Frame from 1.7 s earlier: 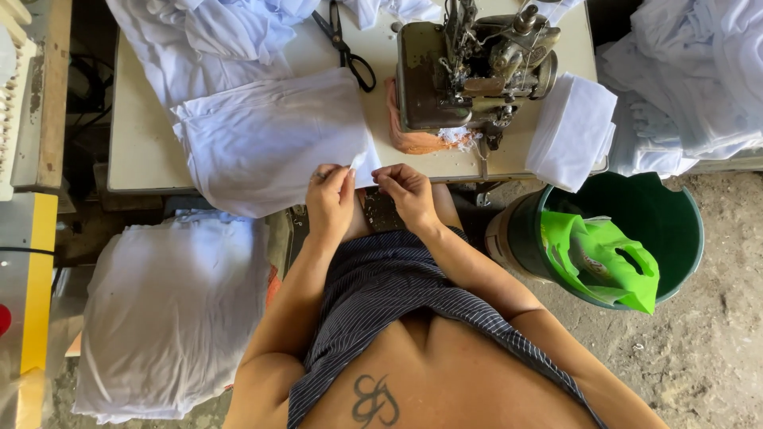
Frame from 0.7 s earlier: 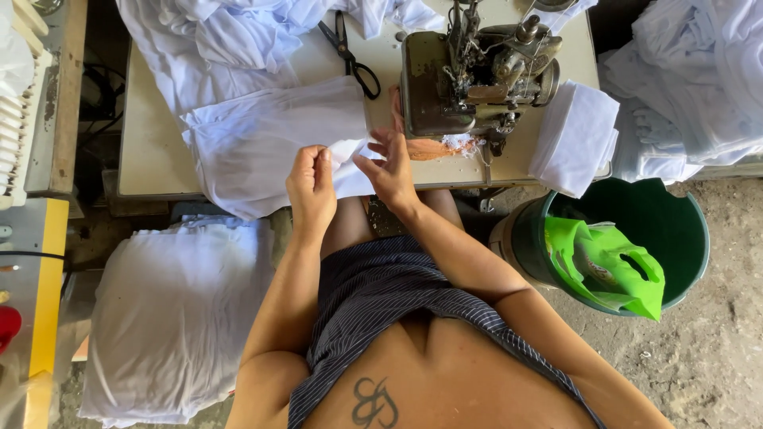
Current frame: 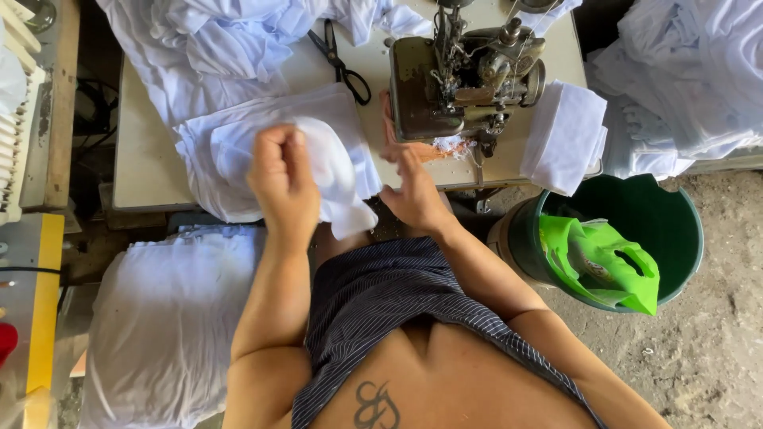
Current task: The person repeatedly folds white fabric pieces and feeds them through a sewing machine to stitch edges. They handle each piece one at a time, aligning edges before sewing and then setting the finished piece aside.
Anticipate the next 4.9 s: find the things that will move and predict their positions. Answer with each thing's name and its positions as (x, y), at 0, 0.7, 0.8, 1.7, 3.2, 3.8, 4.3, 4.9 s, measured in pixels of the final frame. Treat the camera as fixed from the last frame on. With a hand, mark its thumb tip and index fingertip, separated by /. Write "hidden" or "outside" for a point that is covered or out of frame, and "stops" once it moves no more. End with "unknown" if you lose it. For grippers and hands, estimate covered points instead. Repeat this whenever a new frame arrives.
large white fabric piece: (320, 164) (323, 129) (299, 131) (392, 171) (381, 159) stops
small white fabric strip: (565, 136) (565, 136) (565, 136) (565, 136) (580, 118) (672, 136) (501, 174) (429, 163)
left hand: (294, 133)/(298, 132) (342, 24)/(353, 24) (423, 67)/(416, 75) (429, 110)/(425, 109) (559, 158)/(546, 145) (538, 162)/(544, 158) (505, 159)/(510, 159) (429, 126)/(418, 128)
right hand: (388, 188)/(384, 156) (413, 179)/(404, 169) (412, 169)/(424, 125) (409, 176)/(411, 183) (560, 163)/(563, 159) (702, 159)/(707, 159) (504, 175)/(516, 131) (435, 177)/(442, 173)

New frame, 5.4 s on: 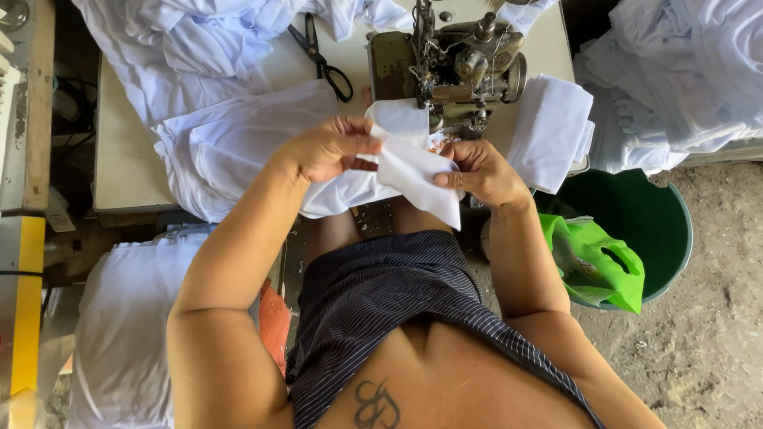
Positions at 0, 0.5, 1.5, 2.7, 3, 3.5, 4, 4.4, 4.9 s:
large white fabric piece: (346, 188) (346, 188) (346, 188) (346, 188) (348, 165) (347, 161) (354, 155) (359, 141) (365, 125)
small white fabric strip: (415, 174) (406, 174) (419, 156) (421, 170) (418, 179) (422, 168) (421, 154) (419, 140) (421, 112)
left hand: (380, 146)/(377, 142) (382, 116)/(368, 134) (395, 99)/(391, 95) (412, 113)/(406, 99) (425, 132)/(419, 123) (417, 147)/(429, 120) (426, 145)/(429, 132) (420, 140)/(427, 130) (416, 143)/(432, 129)
right hand: (436, 179)/(438, 173) (449, 227)/(426, 217) (438, 214)/(441, 219) (423, 227)/(431, 237) (413, 227)/(419, 209) (417, 217)/(423, 199) (447, 154)/(426, 135) (441, 151)/(423, 136) (438, 141)/(427, 130)

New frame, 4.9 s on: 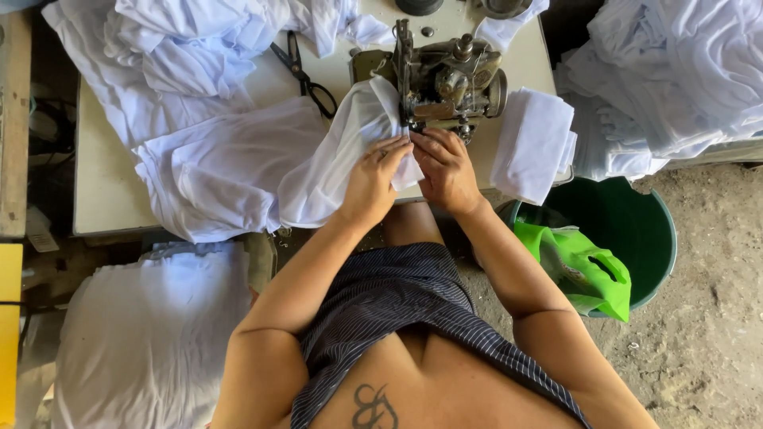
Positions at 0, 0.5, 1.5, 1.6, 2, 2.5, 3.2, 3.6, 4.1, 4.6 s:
large white fabric piece: (336, 155) (335, 153) (319, 153) (314, 157) (303, 176) (326, 180) (313, 196) (308, 177) (317, 176) (330, 171)
small white fabric strip: (399, 131) (396, 123) (385, 99) (383, 97) (376, 114) (430, 136) (205, 127) hidden hidden hidden
left hand: (398, 159)/(413, 145) (401, 160)/(410, 148) (405, 138)/(403, 139) (400, 131)/(400, 130) (374, 120)/(374, 102) (428, 141)/(428, 140) (204, 139)/(201, 132) (397, 159)/(402, 140) (416, 170)/(408, 140) (441, 166)/(423, 130)
right hand: (419, 156)/(408, 147) (422, 159)/(412, 151) (430, 204)/(429, 166) (425, 209)/(425, 169) (365, 202)/(367, 181) (352, 204)/(353, 197) (417, 167)/(420, 159) (413, 131)/(423, 127) (373, 238)/(374, 234) (494, 186)/(497, 184)

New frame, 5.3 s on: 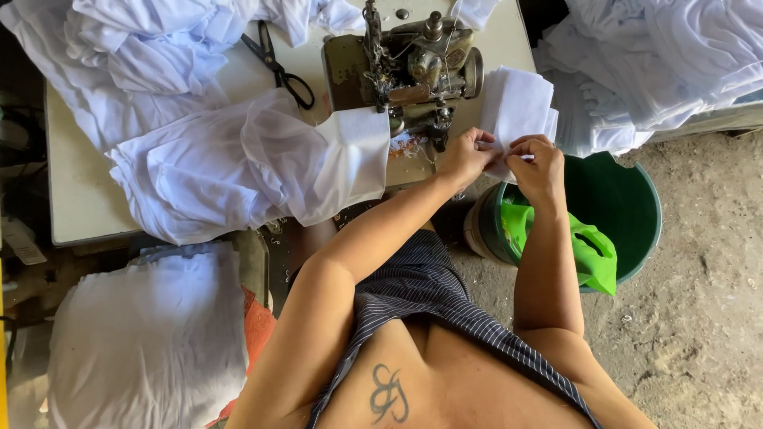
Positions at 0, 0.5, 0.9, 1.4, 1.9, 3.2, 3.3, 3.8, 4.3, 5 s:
large white fabric piece: (316, 161) (316, 161) (316, 161) (316, 161) (316, 161) (316, 161) (316, 161) (285, 163) (284, 160) (293, 158)
small white fabric strip: (519, 117) (528, 179) (413, 181) (358, 175) (348, 172) (373, 175) (373, 176) (377, 208) (370, 179) (361, 153)
left hand: (499, 151)/(494, 142) (508, 176)/(499, 121) (435, 157)/(431, 154) (336, 123)/(332, 123) (350, 127)/(333, 118) (368, 116)/(361, 105) (369, 118)/(362, 108) (406, 155)/(384, 119) (376, 156)/(392, 142) (370, 152)/(381, 134)
right hand: (510, 160)/(509, 156) (534, 133)/(530, 126) (434, 187)/(433, 95) (396, 202)/(395, 196) (391, 218)/(398, 220) (387, 233)/(396, 242) (384, 232)/(397, 233) (382, 228)/(386, 209) (382, 226)/(387, 196) (401, 153)/(380, 143)

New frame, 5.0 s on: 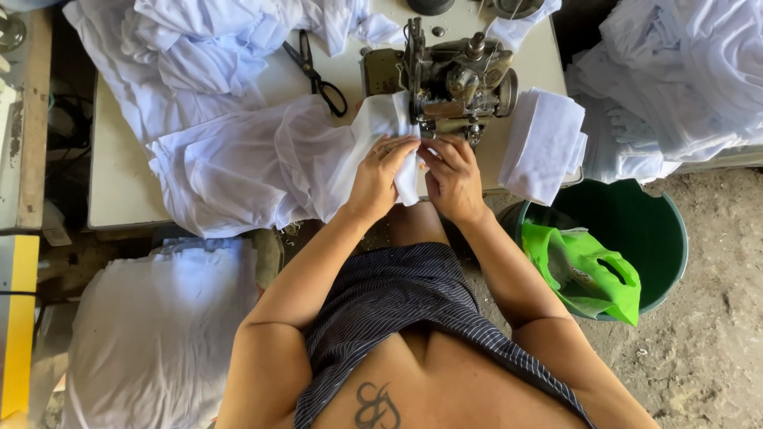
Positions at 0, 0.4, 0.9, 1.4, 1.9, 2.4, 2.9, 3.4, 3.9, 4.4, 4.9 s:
large white fabric piece: (340, 157) (346, 149) (344, 143) (344, 135) (336, 127) (331, 136) (346, 170) (410, 215) (197, 56) stops
small white fabric strip: (407, 157) (409, 132) (405, 119) (404, 102) (398, 92) (387, 82) (412, 158) hidden hidden hidden hidden
left hand: (407, 158)/(421, 141) (408, 155)/(422, 141) (405, 146)/(418, 136) (415, 143)/(419, 138) (418, 133)/(416, 135) (394, 94)/(400, 90) (416, 173)/(416, 157) (419, 236)/(394, 224) (273, 84)/(238, 60) (321, 166)/(315, 168) (311, 167)/(296, 150)
right hand: (437, 162)/(418, 150) (438, 159)/(420, 148) (432, 159)/(418, 153) (426, 150)/(420, 146) (422, 179)/(426, 154) (420, 196)/(426, 171) (384, 214)/(387, 190) (409, 218)/(414, 203) (400, 213)/(399, 200) (375, 199)/(371, 186) (333, 169)/(344, 179)

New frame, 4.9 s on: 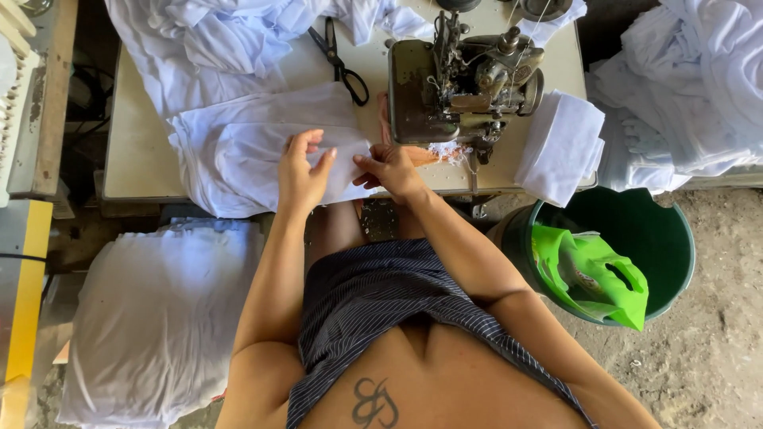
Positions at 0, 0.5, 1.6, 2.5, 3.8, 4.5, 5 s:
large white fabric piece: (268, 145) (274, 146) (318, 158) (329, 151) (357, 172) (377, 163) (377, 163)
left hand: (332, 152)/(319, 134) (343, 156)/(345, 154) (282, 119)/(283, 116) (326, 16)/(335, 27) (455, 152)/(447, 121) (525, 176)/(528, 169) (537, 165)/(532, 159)
right hand: (353, 157)/(363, 168) (356, 155)/(358, 154) (379, 200)/(382, 174) (389, 234)/(381, 211) (420, 219)/(413, 217) (538, 177)/(541, 173) (564, 175)/(562, 172)

